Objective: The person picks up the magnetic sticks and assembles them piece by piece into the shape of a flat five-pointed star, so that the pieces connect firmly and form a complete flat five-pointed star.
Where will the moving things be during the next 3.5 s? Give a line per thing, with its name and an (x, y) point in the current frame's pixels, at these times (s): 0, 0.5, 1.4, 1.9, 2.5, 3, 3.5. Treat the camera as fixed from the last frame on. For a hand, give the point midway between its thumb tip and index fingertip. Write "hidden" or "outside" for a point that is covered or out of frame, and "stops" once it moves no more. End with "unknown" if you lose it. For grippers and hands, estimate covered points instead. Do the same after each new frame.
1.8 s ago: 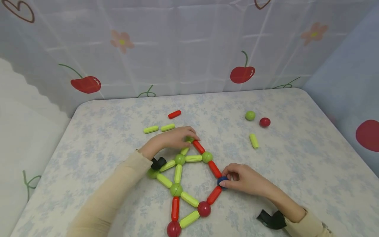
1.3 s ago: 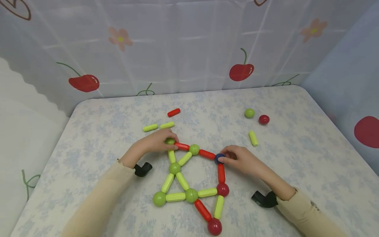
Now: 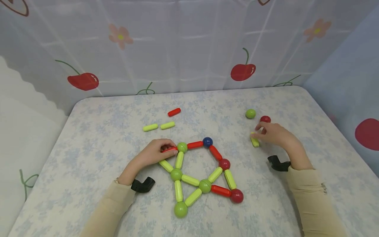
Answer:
magnetic star assembly: (199, 163) (199, 162) (203, 169) stops
lime green magnetic stick: (255, 140) (245, 135) (196, 136) (193, 139) stops
right hand: (254, 134) (243, 132) (199, 132) (197, 135) (198, 133) (193, 110) (178, 112)

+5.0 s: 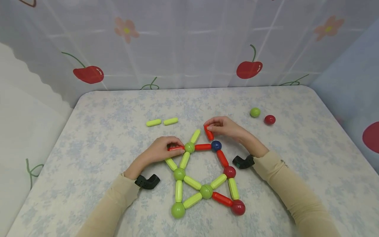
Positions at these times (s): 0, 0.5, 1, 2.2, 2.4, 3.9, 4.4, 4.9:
red magnetic ball: (269, 120) (269, 120) (269, 120) (269, 120) (271, 119) (200, 126) stops
right hand: (208, 127) (208, 131) (206, 133) (270, 108) (268, 117) (200, 125) (221, 133) (234, 197)

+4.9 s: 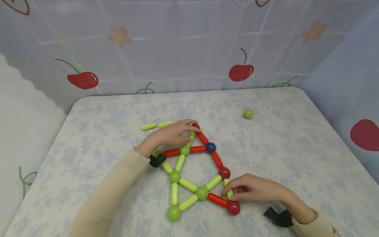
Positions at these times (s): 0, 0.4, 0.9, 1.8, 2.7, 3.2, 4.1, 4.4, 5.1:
magnetic star assembly: (200, 169) (197, 166) (195, 159) (192, 161) stops
lime green magnetic stick: (191, 138) (182, 140) (164, 155) (160, 161) stops
red magnetic stick: (202, 138) (194, 136) (169, 143) (163, 147) stops
red magnetic ball: (196, 128) (185, 128) (156, 146) (150, 152) stops
lime green magnetic stick: (149, 126) (149, 126) (149, 126) (149, 126) (181, 130) (182, 132) stops
lime green magnetic stick: (166, 124) (166, 124) (166, 124) (166, 124) (166, 124) (166, 124) (166, 124) (166, 124) (177, 116)
left hand: (197, 137) (187, 136) (161, 147) (152, 128) (183, 130) (186, 129) (181, 127) (168, 120) (179, 116)
right hand: (229, 196) (227, 187) (225, 152) (220, 147) stops

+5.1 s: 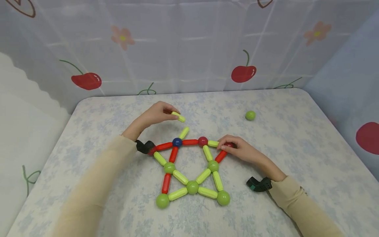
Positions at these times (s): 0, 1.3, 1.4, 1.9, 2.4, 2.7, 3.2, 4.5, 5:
magnetic star assembly: (191, 161) (191, 161) (191, 163) (189, 169) stops
lime green magnetic stick: (160, 159) (160, 159) (160, 159) (158, 172) (156, 174) stops
red magnetic stick: (164, 146) (164, 146) (164, 146) (160, 156) stops
red magnetic ball: (152, 151) hidden hidden (146, 160) (145, 163) stops
lime green magnetic stick: (184, 133) (184, 133) (184, 133) (178, 139) (178, 139) (178, 140) stops
lime green magnetic stick: (178, 117) (196, 133) (195, 134) (189, 137) stops
green magnetic ball: (250, 115) (250, 115) (250, 115) (250, 115) (247, 113) (217, 111) (180, 124) (179, 130) (179, 130)
left hand: (180, 117) (197, 130) (197, 131) (185, 137) (184, 139) (184, 139) (181, 143) (157, 159) (175, 155)
right hand: (221, 149) (221, 149) (221, 150) (228, 134) (244, 113) (215, 113) (179, 123) (209, 139) (195, 151)

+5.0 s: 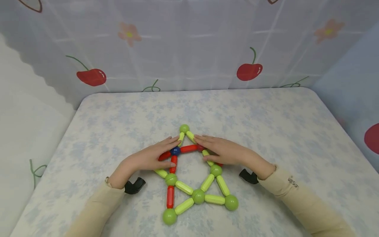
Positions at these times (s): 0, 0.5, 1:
magnetic star assembly: (192, 169) (192, 169) (193, 158)
lime green magnetic stick: (161, 172) (161, 172) (161, 156)
red magnetic stick: (165, 156) (162, 156) (166, 144)
red magnetic ball: (150, 161) (150, 161) (153, 147)
lime green magnetic stick: (181, 138) (181, 138) (185, 130)
lime green magnetic stick: (191, 136) (191, 136) (197, 130)
green magnetic ball: (184, 129) (184, 129) (190, 121)
left hand: (180, 152) (157, 160) (160, 151)
right hand: (200, 150) (226, 152) (230, 147)

